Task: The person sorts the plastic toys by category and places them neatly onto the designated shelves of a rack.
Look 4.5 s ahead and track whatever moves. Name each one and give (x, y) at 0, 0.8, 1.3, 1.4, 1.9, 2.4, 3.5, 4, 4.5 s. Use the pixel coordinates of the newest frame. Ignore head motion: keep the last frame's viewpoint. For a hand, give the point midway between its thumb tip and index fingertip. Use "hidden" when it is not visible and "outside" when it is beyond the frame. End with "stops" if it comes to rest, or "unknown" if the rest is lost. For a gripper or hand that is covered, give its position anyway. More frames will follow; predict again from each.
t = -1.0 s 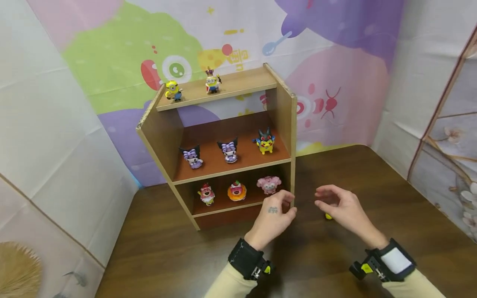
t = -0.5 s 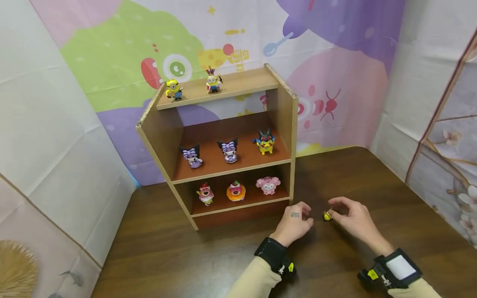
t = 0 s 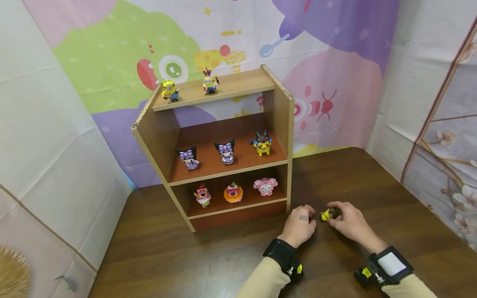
small yellow minion figurine: (327, 215) (316, 217) (312, 215) (309, 214) (302, 215) (291, 218) (273, 185) (266, 160) (261, 132)
left hand: (308, 214) (306, 213) (301, 210) (300, 209) (294, 208) (286, 208) (267, 183) (260, 160) (254, 133)
right hand: (321, 210) (314, 215) (308, 215) (307, 214) (298, 209) (285, 210) (270, 183) (263, 159) (257, 133)

